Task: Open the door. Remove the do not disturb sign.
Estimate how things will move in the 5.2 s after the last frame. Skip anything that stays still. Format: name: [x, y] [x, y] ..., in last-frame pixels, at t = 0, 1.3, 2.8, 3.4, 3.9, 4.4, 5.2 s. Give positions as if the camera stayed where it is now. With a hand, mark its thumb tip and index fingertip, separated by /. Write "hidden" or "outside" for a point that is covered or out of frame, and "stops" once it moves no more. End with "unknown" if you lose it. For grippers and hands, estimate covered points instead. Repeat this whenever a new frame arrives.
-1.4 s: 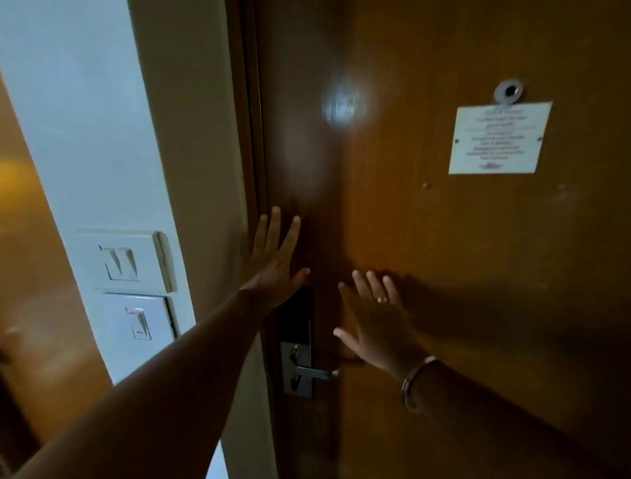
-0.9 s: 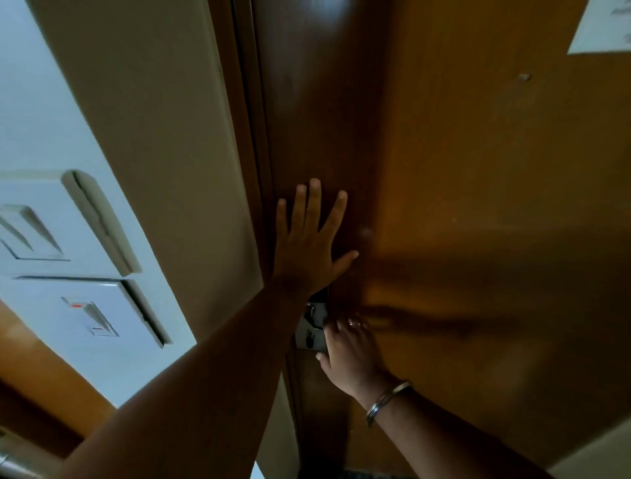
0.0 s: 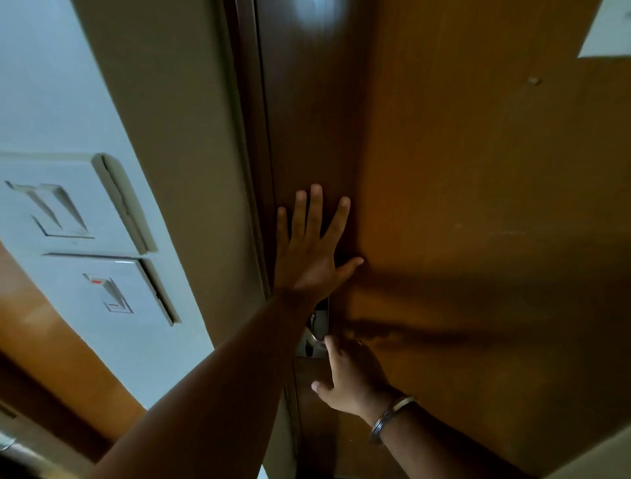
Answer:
brown wooden door: [454, 207] [561, 370] hidden hidden hidden hidden hidden
left hand: [361, 258]/[338, 197] outside unknown
right hand: [310, 378]/[321, 336] outside unknown

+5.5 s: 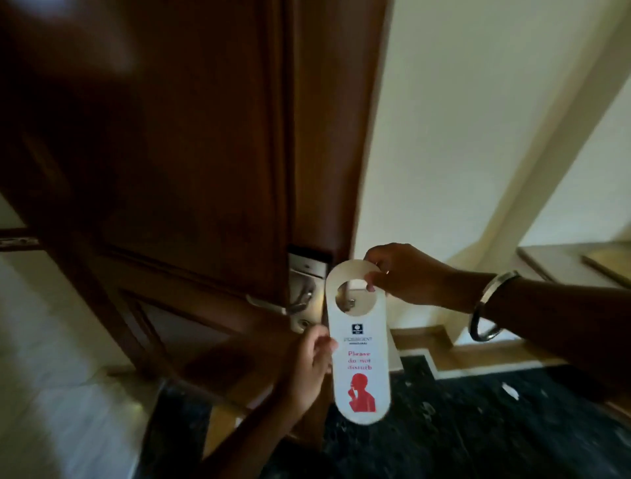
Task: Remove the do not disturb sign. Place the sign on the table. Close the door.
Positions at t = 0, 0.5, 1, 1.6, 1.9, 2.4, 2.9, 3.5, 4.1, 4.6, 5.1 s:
brown wooden door: [197, 188] [197, 188] [197, 188] [197, 188] [197, 188] [197, 188] [175, 137] [140, 157] outside outside outside
white do not disturb sign: [358, 343] [412, 296] [380, 325] [371, 341] [371, 341] [371, 341] [371, 341] [371, 341] hidden hidden hidden
left hand: [334, 342]/[336, 338] [400, 295]/[400, 295] [372, 318]/[371, 317] [351, 323]/[344, 310] [349, 283]/[344, 266] [332, 230]/[316, 204] [330, 224]/[304, 194] [307, 264]/[279, 222] [171, 347]/[129, 284] outside unknown
right hand: [368, 275]/[368, 280] [417, 270]/[418, 269] [385, 308]/[387, 308] [389, 315]/[385, 305] [386, 277]/[387, 256] [346, 234]/[338, 221] [306, 232]/[291, 229] [278, 270]/[271, 244] [168, 383]/[138, 343] outside outside

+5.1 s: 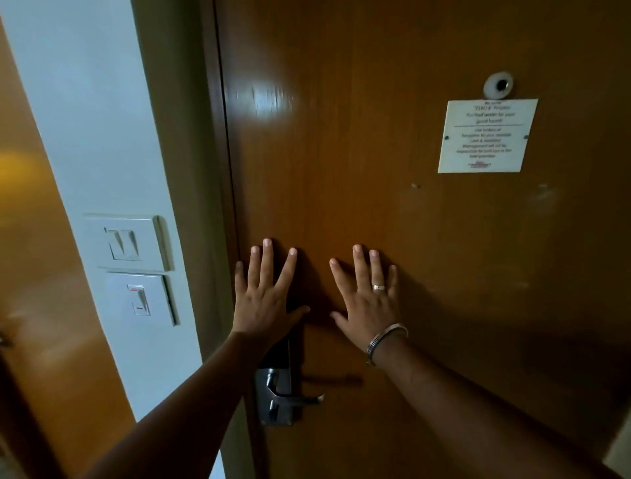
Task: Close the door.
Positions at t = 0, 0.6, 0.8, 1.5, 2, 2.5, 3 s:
brown wooden door: [424, 237] [415, 225] [407, 230] [398, 228] [390, 223] [400, 209] [400, 209]
left hand: [309, 313]/[288, 251] [311, 285]/[296, 233] [312, 285]/[295, 236] [312, 285]/[297, 234] [317, 281]/[299, 233] [317, 279]/[299, 231] [310, 182]/[282, 131]
right hand: [334, 321]/[338, 261] [338, 296]/[338, 242] [338, 296]/[339, 243] [340, 293]/[339, 240] [339, 287]/[343, 238] [338, 293]/[345, 240] [336, 183]/[355, 129]

